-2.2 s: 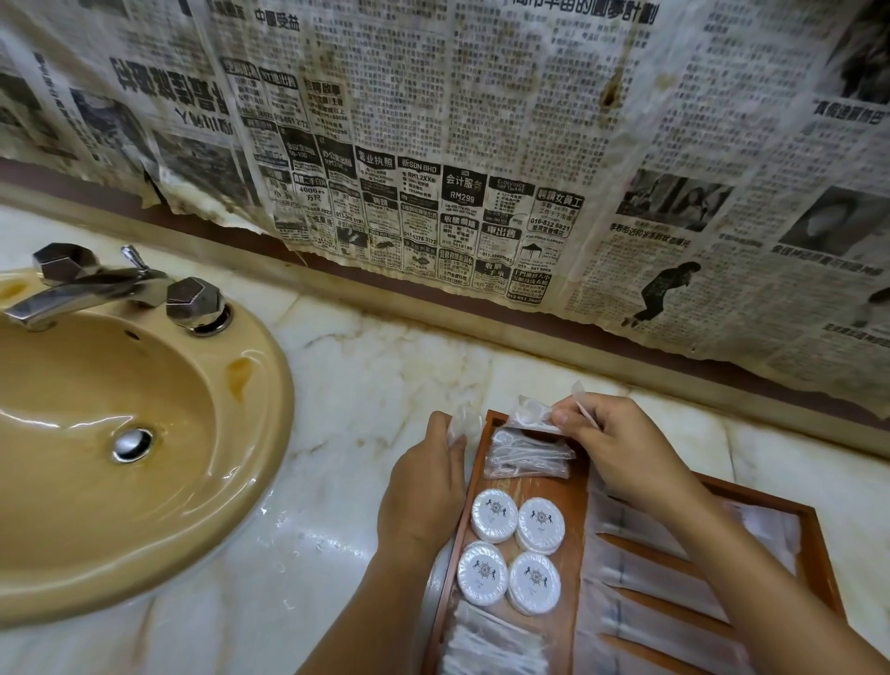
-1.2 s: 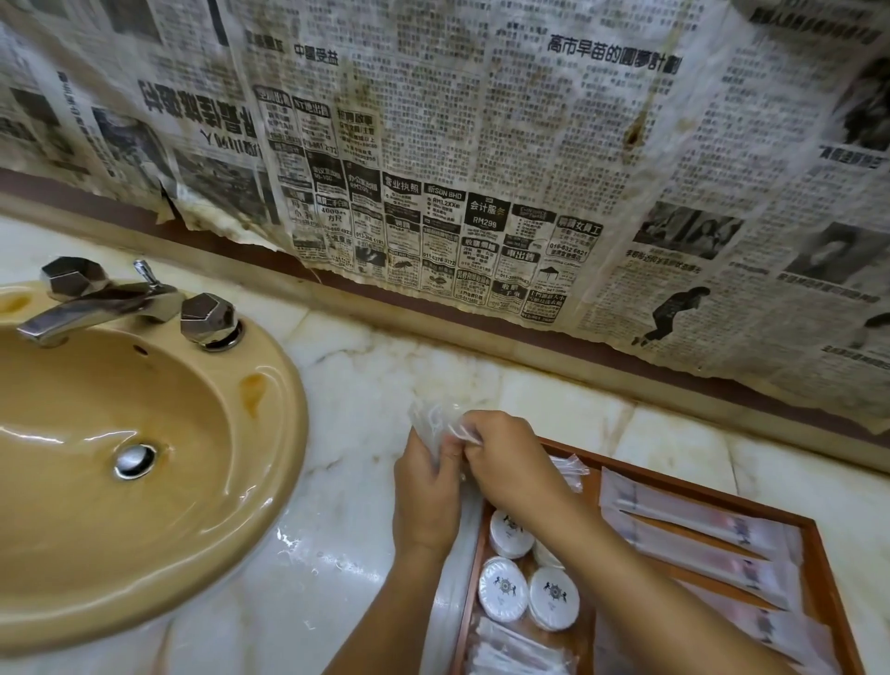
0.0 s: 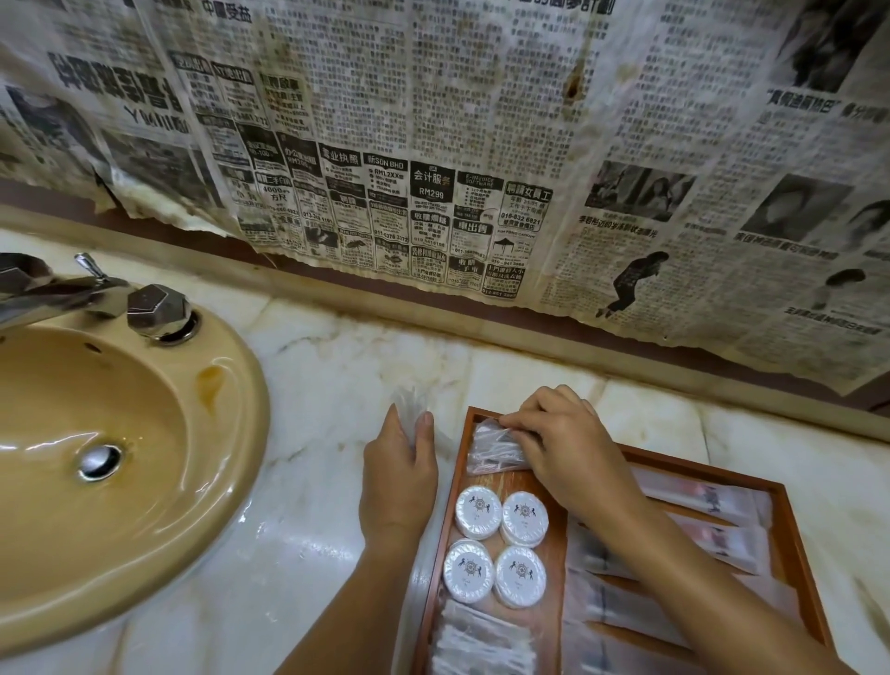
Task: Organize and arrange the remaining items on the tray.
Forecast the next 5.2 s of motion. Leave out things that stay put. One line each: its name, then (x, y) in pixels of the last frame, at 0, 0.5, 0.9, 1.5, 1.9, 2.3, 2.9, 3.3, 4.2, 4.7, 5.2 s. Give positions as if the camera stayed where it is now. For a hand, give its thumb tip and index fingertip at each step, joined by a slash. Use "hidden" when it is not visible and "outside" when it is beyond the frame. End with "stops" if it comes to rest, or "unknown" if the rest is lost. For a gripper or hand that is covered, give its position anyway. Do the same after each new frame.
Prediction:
wrapped white floss pick: hidden hidden hidden hidden (431, 411) (483, 405) (497, 450) (495, 449) hidden hidden hidden
wrapped white floss pick: hidden hidden hidden hidden hidden hidden hidden hidden (433, 405) (523, 390) (488, 442)
right hand: (509, 428)/(498, 415) (513, 436)/(496, 420) (503, 446)/(496, 443) (501, 413)/(486, 412) (443, 425)/(434, 409) (492, 397)/(482, 395) (517, 441)/(501, 440) (510, 430)/(497, 430) (443, 404)/(442, 411) (523, 383)/(518, 377) (496, 444)/(488, 431)

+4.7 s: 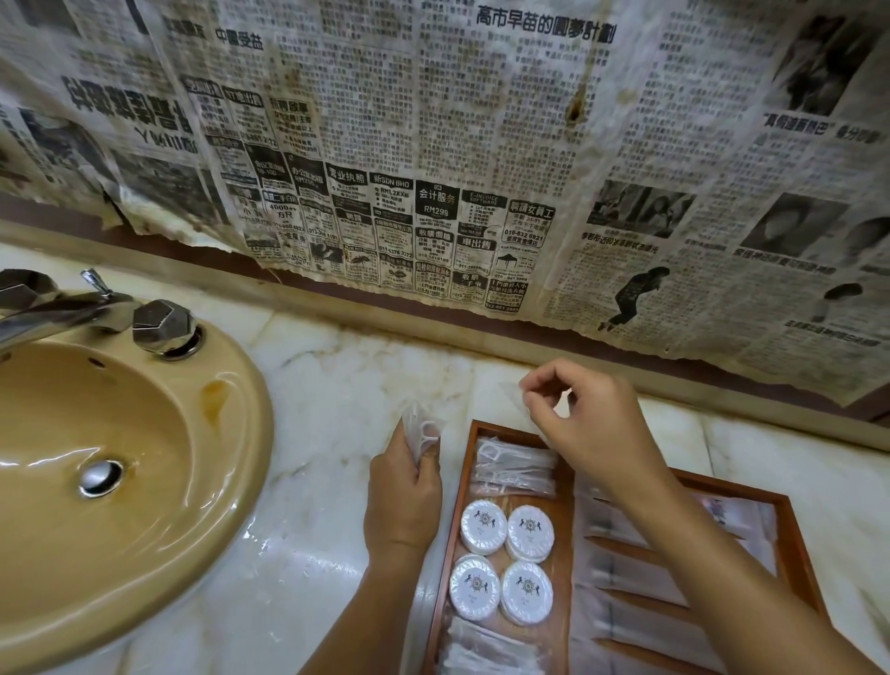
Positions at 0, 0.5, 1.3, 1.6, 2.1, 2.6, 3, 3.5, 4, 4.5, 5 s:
wrapped white floss pick: (528, 404) (493, 455) hidden hidden hidden hidden hidden hidden hidden hidden hidden
wrapped white floss pick: hidden hidden hidden (428, 424) (441, 425) (512, 450) (489, 469) (496, 477) (496, 477) hidden hidden
left hand: (433, 426)/(425, 432) (431, 426)/(423, 435) (427, 434)/(444, 445) (427, 428)/(446, 448) (438, 430)/(454, 449) (424, 436)/(446, 435) (426, 436)/(446, 436) (426, 434)/(446, 436) (424, 434)/(445, 438) (433, 426)/(449, 439) (438, 428)/(439, 445)
right hand: (528, 396)/(523, 391) (501, 457)/(493, 444) (471, 413)/(461, 402) (431, 421)/(421, 417) (441, 420)/(440, 417) (520, 446)/(516, 440) (484, 486)/(488, 477) (517, 461)/(509, 452) (503, 491)/(501, 482) (484, 427)/(474, 419) (434, 417)/(432, 415)

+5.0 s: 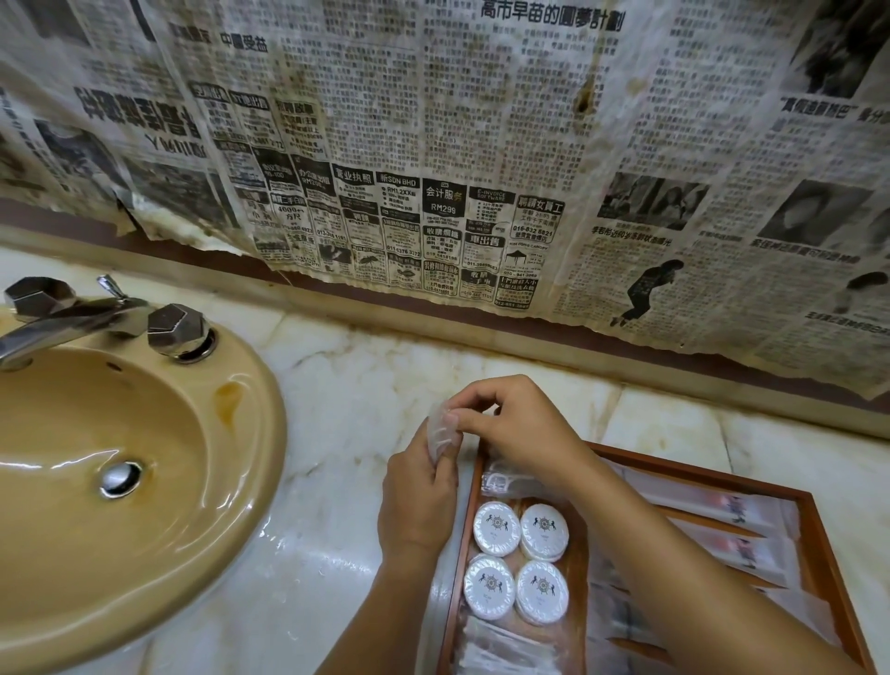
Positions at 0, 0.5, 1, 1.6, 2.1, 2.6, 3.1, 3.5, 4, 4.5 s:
wrapped white floss pick: (448, 423) (523, 388) (506, 454) (507, 459) hidden hidden hidden hidden hidden hidden
wrapped white floss pick: hidden hidden hidden hidden (454, 411) (512, 441) (516, 448) hidden hidden hidden
wrapped white floss pick: hidden hidden hidden hidden hidden hidden hidden (440, 447) (490, 424) (520, 481)
left hand: (449, 426)/(451, 444) (445, 431)/(455, 446) (443, 433)/(454, 453) (441, 438)/(457, 447) (444, 432)/(460, 442) (444, 432)/(459, 433) (445, 429)/(457, 433) (455, 438)/(461, 453) (472, 447)/(466, 449) (463, 441)/(466, 449)
right hand: (446, 416)/(444, 414) (525, 380)/(522, 379) (513, 465)/(505, 451) (508, 425)/(497, 417) (459, 399)/(455, 403) (519, 433)/(510, 433) (513, 420)/(510, 418) (443, 430)/(424, 411) (492, 402)/(487, 403) (521, 465)/(511, 464)

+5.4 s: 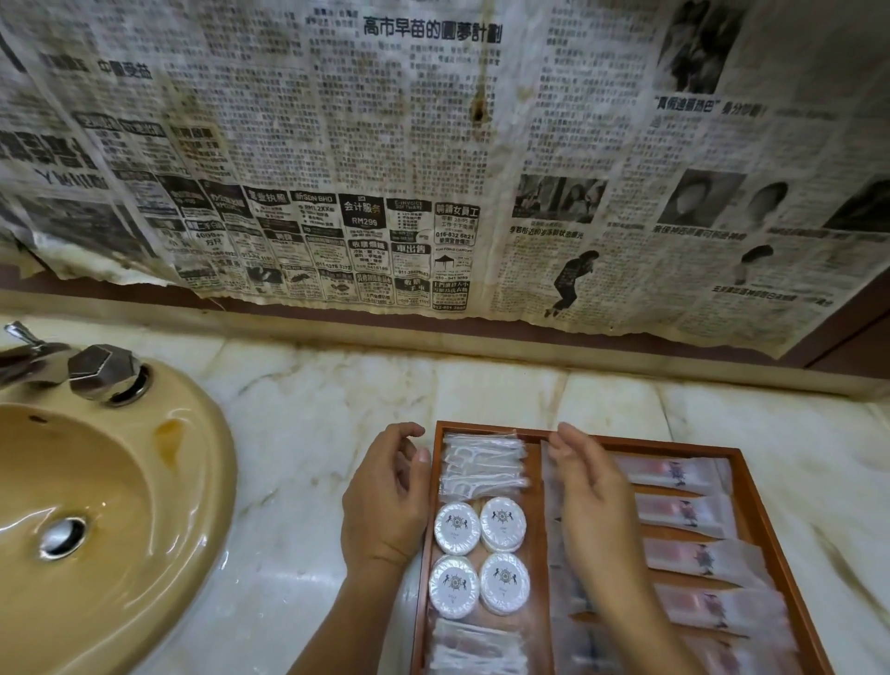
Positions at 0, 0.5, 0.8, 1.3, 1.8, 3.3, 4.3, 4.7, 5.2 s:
left hand: (421, 451)/(425, 432) (444, 460)/(461, 433) (442, 457)/(459, 428) (409, 467)/(422, 434) (458, 653)/(441, 562) outside outside outside outside
right hand: (564, 445)/(559, 418) (516, 473)/(530, 427) (517, 468)/(528, 430) (578, 606)/(565, 546) outside/(531, 597) outside outside outside outside

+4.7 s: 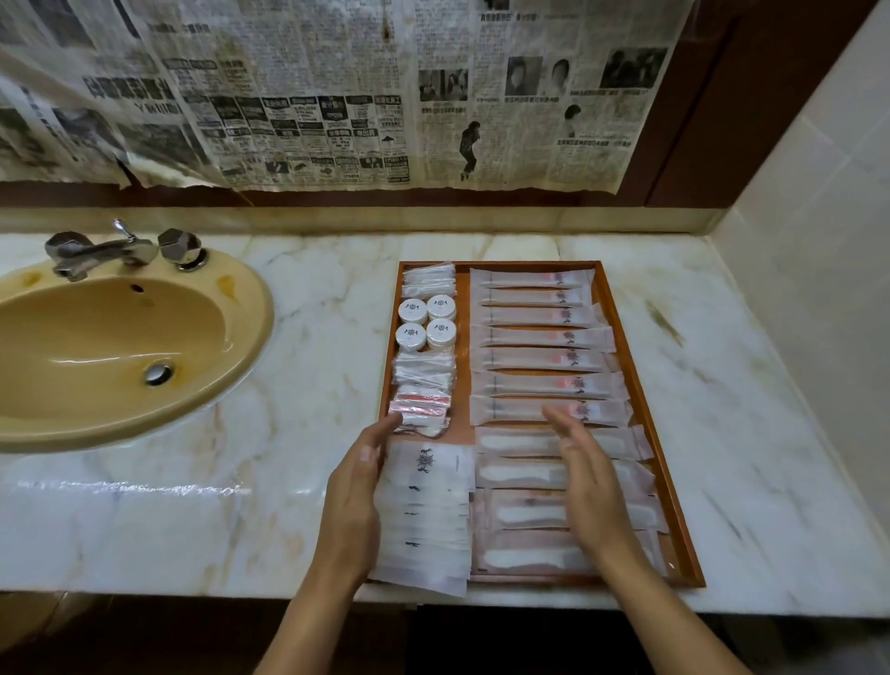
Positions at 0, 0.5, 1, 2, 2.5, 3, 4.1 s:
wooden amenity tray: (515, 404) (515, 404) (515, 404) (499, 408) (500, 416) (501, 386) (503, 393)
left hand: (368, 441)/(401, 414) (479, 375)/(497, 372) (453, 316)/(465, 318) (405, 295)/(420, 291) (401, 315)/(420, 322) (409, 285)/(430, 293) (407, 291)/(421, 301)
right hand: (563, 435)/(542, 406) (547, 457)/(565, 403) (593, 358)/(605, 320) (619, 341)/(631, 315) (613, 350)/(627, 324) (604, 321)/(615, 296) (598, 331)/(620, 299)

